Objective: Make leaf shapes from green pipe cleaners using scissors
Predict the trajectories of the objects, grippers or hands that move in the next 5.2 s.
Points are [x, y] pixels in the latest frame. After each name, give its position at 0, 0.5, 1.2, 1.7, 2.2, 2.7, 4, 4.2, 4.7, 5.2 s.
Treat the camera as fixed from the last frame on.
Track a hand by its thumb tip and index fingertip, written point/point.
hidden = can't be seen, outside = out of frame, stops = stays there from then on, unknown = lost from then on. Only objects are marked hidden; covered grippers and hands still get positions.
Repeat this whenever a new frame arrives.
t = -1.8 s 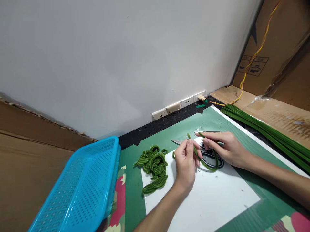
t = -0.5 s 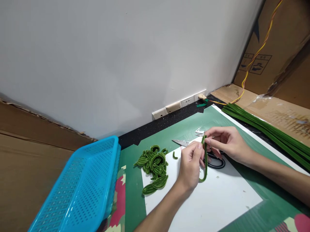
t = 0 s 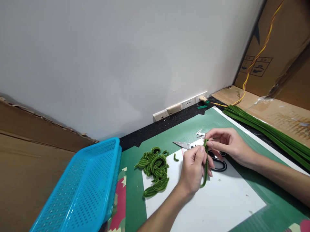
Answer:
green pipe cleaner: [206, 162] [207, 162] [204, 159] [205, 160] [205, 161] [205, 162] [208, 145] [209, 142] [210, 141] [210, 139]
left hand: [204, 144]/[204, 163] [205, 145]/[207, 164] [203, 143]/[206, 161] [205, 145]/[208, 162] [205, 145]/[208, 163] [206, 146]/[209, 164] [201, 142]/[210, 160] [203, 144]/[205, 162] [204, 146]/[202, 162] [203, 147]/[200, 162]
right hand: [205, 143]/[206, 143] [207, 144]/[208, 144] [204, 145]/[203, 144] [205, 146]/[204, 146] [204, 146]/[204, 145] [205, 145]/[205, 146] [213, 129]/[214, 132] [215, 128]/[216, 130] [216, 126]/[216, 129] [218, 123]/[218, 127]

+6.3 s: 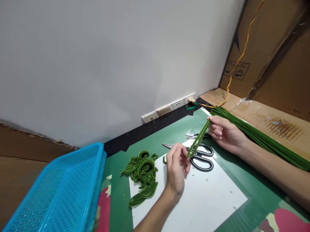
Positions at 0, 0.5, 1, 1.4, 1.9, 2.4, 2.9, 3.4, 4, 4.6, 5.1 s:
green pipe cleaner: [199, 138] [194, 137] [197, 133] [204, 133] [203, 133] [204, 134] [203, 134] [205, 137] [205, 134] [205, 135] [202, 134]
left hand: [182, 145]/[186, 157] [184, 143]/[185, 143] [187, 143]/[191, 143] [194, 145]/[197, 143] [194, 146]/[195, 145] [197, 148]/[195, 145] [196, 147]/[203, 154] [190, 145]/[195, 158] [194, 148]/[195, 163] [195, 148]/[193, 164] [186, 143]/[189, 160]
right hand: [210, 119]/[208, 120] [206, 124]/[203, 125] [210, 118]/[207, 120] [214, 117]/[210, 118] [215, 117]/[210, 118] [217, 117]/[211, 118] [218, 116]/[214, 116] [217, 117]/[212, 118] stops

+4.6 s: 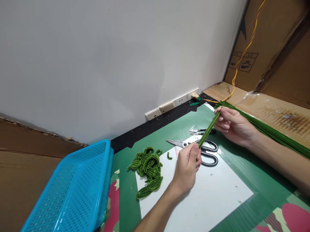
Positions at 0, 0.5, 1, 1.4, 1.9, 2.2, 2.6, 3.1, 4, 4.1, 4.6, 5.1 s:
green pipe cleaner: [208, 130] [206, 130] [205, 130] [206, 128] [207, 128] [204, 128] [202, 135] [196, 135] [197, 150] [195, 149] [192, 149] [201, 150]
left hand: [198, 143]/[197, 159] [189, 138]/[193, 155] [188, 138]/[188, 153] [189, 138]/[188, 152] [190, 139]/[189, 153] [189, 138]/[189, 154] [200, 143]/[196, 148] [194, 140]/[193, 149] [199, 144]/[197, 154] [198, 143]/[194, 155] [193, 142]/[189, 156] [200, 145]/[196, 157]
right hand: [221, 110]/[215, 112] [221, 111]/[215, 113] [220, 112]/[215, 114] [221, 112]/[216, 114] [220, 111]/[216, 113] [220, 111]/[216, 113] [212, 115]/[214, 120] [203, 136]/[207, 138] [202, 155]/[199, 158] [202, 153]/[200, 156] [199, 148]/[190, 145] [218, 149]/[197, 157]

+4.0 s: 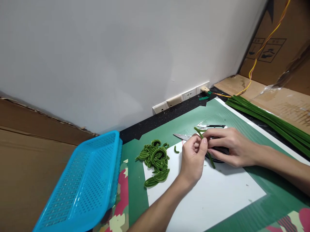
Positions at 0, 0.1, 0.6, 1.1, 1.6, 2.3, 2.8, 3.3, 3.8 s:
green pipe cleaner: [204, 144] [203, 143] [200, 143] [210, 144] [207, 147] [197, 149] [188, 144] [190, 137] [188, 129]
large black and white scissors: [203, 143] [203, 143] [203, 143] [203, 143] [203, 143] [203, 143] [203, 145] [204, 142] [202, 126]
left hand: [208, 138]/[205, 148] [207, 137]/[202, 150] [202, 136]/[197, 150] [209, 140]/[204, 151] [209, 144]/[204, 155] [190, 135]/[195, 149] [180, 137]/[189, 152] [187, 136]/[193, 146] [192, 132]/[189, 130]
right hand: [210, 149]/[207, 153] [210, 147]/[207, 150] [207, 142]/[197, 139] [232, 144]/[206, 151] [243, 118]/[226, 143] [207, 153]/[207, 159] [209, 149]/[216, 147] [213, 145]/[210, 138] [210, 135]/[207, 122]

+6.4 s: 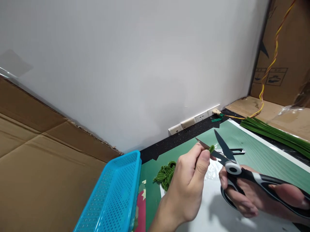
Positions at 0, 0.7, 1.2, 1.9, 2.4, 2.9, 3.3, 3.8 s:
green pipe cleaner: [211, 150] [225, 161] [215, 168] [211, 172] [210, 166] [213, 164] [206, 160] [206, 161]
large black and white scissors: hidden hidden hidden [243, 180] [239, 177] [234, 178] [225, 175] [225, 177]
left hand: [209, 151]/[217, 165] [226, 161]/[231, 184] [245, 187]/[224, 159] [238, 178]/[241, 195] [229, 169]/[232, 181] [223, 168]/[229, 169] [212, 161]/[218, 166] [213, 163]/[218, 163]

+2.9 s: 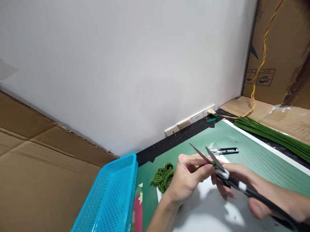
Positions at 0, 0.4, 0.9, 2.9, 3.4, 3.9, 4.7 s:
green pipe cleaner: [208, 166] [202, 161] [202, 162] [207, 168] [206, 167] [196, 152] [229, 193]
large black and white scissors: [229, 178] [220, 176] [220, 178] hidden [230, 180] [233, 154] [215, 162]
left hand: [218, 169]/[224, 169] [207, 163]/[213, 166] [208, 164]/[213, 163] [222, 173]/[221, 184] [220, 176]/[216, 177] [198, 145]/[210, 150] [238, 202]/[227, 205]
right hand: [255, 218]/[209, 183] [230, 207]/[201, 167] [231, 210]/[203, 171] unknown

